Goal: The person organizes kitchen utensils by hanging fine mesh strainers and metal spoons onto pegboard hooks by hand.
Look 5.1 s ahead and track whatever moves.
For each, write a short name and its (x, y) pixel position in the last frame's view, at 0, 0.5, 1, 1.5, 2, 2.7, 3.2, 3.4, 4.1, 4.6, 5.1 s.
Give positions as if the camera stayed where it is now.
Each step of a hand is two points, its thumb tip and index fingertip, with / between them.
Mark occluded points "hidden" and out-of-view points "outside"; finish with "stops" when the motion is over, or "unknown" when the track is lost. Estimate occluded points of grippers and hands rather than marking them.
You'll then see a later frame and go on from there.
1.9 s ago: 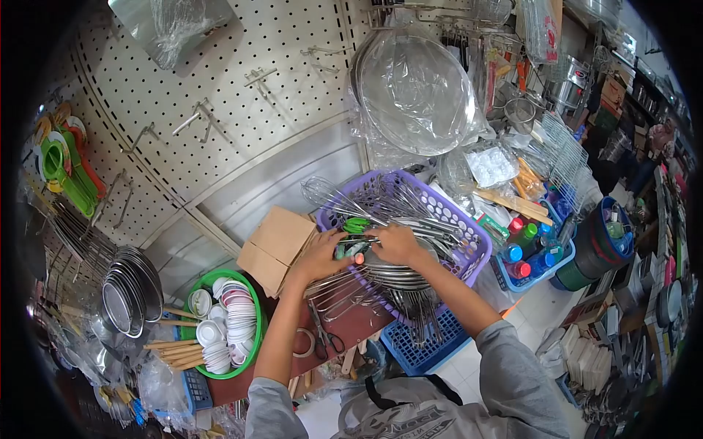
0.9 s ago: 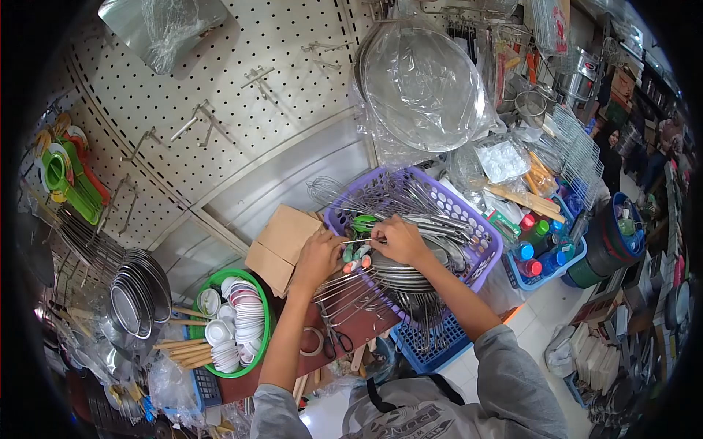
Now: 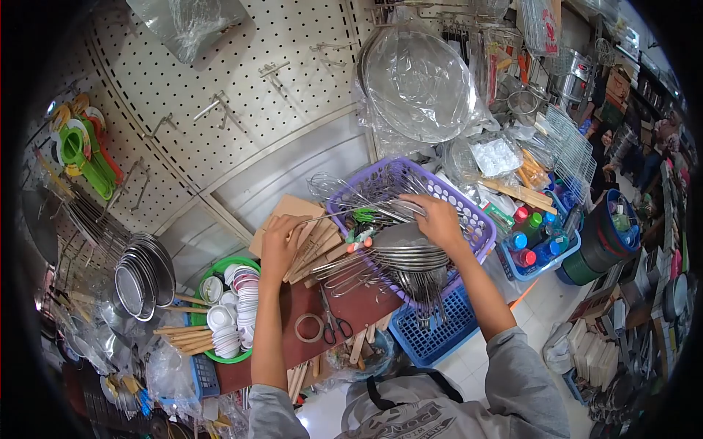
fine mesh strainer with flat steel handle: (402, 210) (387, 224) (325, 286) (287, 339) (268, 371) (253, 383) (182, 357) (149, 334) (121, 298) (126, 294) (129, 290)
left hand: (302, 229)/(308, 216) (268, 235)/(248, 220) (306, 296)/(301, 273) (270, 347)/(262, 328) (248, 375)/(242, 363) (195, 359)/(175, 345) (121, 307)/(99, 288) (93, 282)/(73, 263) (75, 241)/(59, 225) (79, 236)/(66, 219) (82, 234)/(67, 216)
right hand: (415, 215)/(402, 196) (383, 211)/(370, 200) (331, 276)/(310, 257) (285, 337)/(272, 319) (239, 353)/(226, 341) (183, 344)/(163, 311) (124, 307)/(105, 274) (95, 283)/(77, 249) (75, 244)/(58, 215) (77, 239)/(62, 210) (80, 231)/(65, 209)

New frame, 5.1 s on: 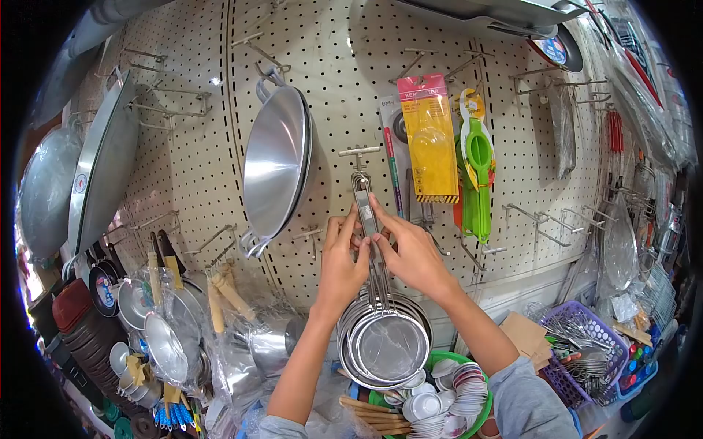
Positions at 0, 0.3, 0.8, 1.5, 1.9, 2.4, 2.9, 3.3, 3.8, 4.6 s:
fine mesh strainer with flat steel handle: hidden hidden hidden hidden hidden (620, 346) (606, 349) (599, 350) (608, 345) (613, 344)
left hand: (364, 242)/(356, 202) (364, 246)/(356, 208) (379, 282)/(379, 251) (513, 379)/(514, 364) (580, 378)/(580, 370) (609, 357)/(607, 352) (601, 362)/(600, 354) (597, 366)/(597, 354) (595, 368)/(596, 356) (597, 360)/(594, 340)
right hand: (378, 239)/(373, 193) (377, 244)/(373, 197) (390, 282)/(389, 236) (508, 392)/(507, 367) (580, 391)/(579, 368) (614, 365)/(611, 355) (608, 362)/(609, 348) (603, 366)/(601, 355) (611, 346)/(613, 334) (625, 339)/(625, 329)

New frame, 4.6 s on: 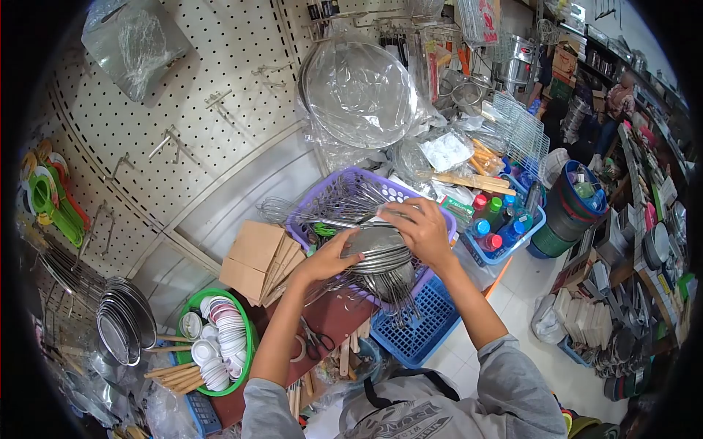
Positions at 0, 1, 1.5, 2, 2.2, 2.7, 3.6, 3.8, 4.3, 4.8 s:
fine mesh strainer with flat steel handle: (371, 238) (310, 219) (263, 244) (215, 306) (218, 331) (235, 354) (246, 378) (244, 390) (228, 406) (151, 402)
left hand: (363, 258)/(357, 226) (305, 224)/(320, 215) (250, 249)/(247, 235) (215, 313)/(204, 303) (222, 337)/(207, 327) (242, 369)/(228, 358) (221, 385)/(215, 377) (223, 396)/(217, 389) (200, 402)/(185, 391) (80, 338)/(60, 323)
right hand: (398, 226)/(381, 215) (362, 240)/(357, 214) (340, 274)/(328, 254) (296, 248)/(299, 232) (273, 260)/(270, 250) (221, 322)/(209, 307) (226, 372)/(217, 365) (199, 367)/(185, 354) (138, 367)/(130, 355) (79, 336)/(63, 314)

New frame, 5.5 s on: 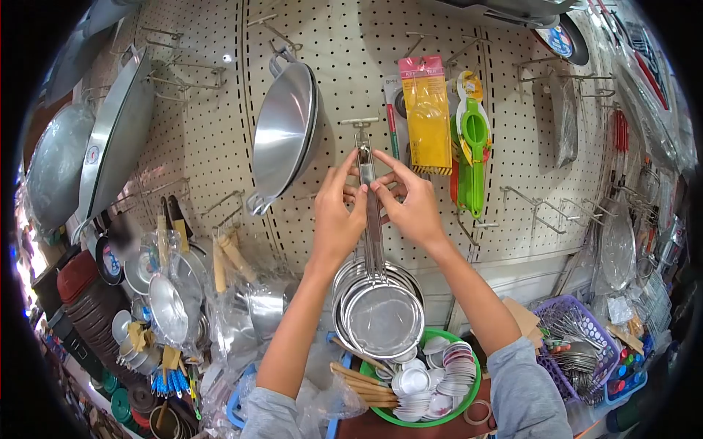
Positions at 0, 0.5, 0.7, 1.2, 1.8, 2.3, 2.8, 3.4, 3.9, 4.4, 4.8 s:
left hand: (363, 188)/(356, 151) (361, 185)/(354, 147) (360, 189)/(354, 152) (364, 201)/(357, 162) (388, 258)/(389, 229) (498, 343)/(504, 326) (574, 362)/(577, 353) (581, 368)/(578, 354) (572, 365)/(569, 352) (569, 360)/(572, 356) (570, 354)/(567, 344)
right hand: (375, 187)/(374, 150) (373, 182)/(371, 149) (373, 186)/(369, 150) (376, 197)/(373, 162) (396, 260)/(400, 225) (499, 349)/(498, 331) (579, 365)/(577, 356) (588, 358)/(588, 348) (584, 359)/(586, 348) (586, 356)/(589, 344) (585, 359)/(590, 343)

